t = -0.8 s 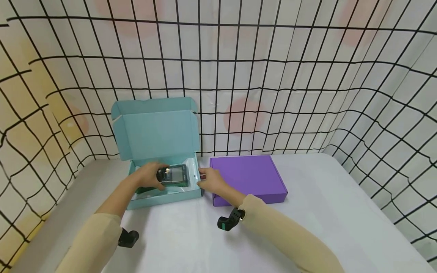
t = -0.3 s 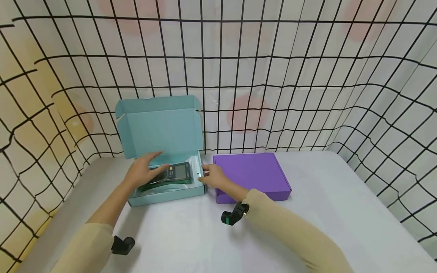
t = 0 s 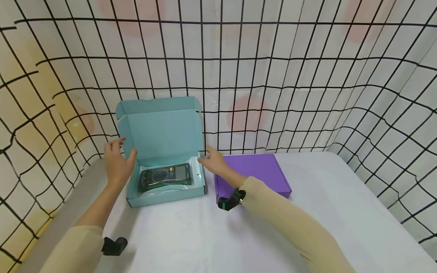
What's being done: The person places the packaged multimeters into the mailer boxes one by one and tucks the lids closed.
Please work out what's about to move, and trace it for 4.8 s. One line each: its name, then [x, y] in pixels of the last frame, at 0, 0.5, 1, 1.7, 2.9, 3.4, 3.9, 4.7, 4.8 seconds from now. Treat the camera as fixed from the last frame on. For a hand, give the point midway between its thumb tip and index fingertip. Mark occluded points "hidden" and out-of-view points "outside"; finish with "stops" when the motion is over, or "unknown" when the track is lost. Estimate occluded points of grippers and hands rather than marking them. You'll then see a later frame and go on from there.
teal mailer box: [164, 159] [164, 159] [162, 166] [164, 178] [166, 183] stops
left hand: [133, 143] [128, 141] [118, 149] [132, 169] [134, 197] [132, 201] [135, 201] [137, 188] [136, 188]
right hand: [206, 152] [207, 134] [208, 147] [202, 160] [203, 185] [206, 188] [207, 191] [201, 181] [201, 182]

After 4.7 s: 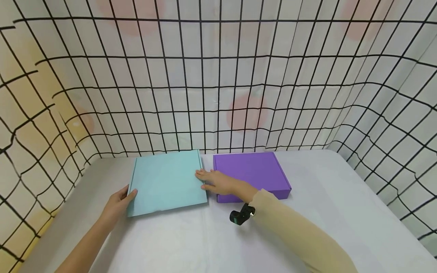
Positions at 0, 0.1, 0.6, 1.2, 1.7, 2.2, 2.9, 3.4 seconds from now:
right hand: [201, 180] [201, 180] [201, 182] [203, 183] [204, 182] [200, 165] [201, 167] [202, 169]

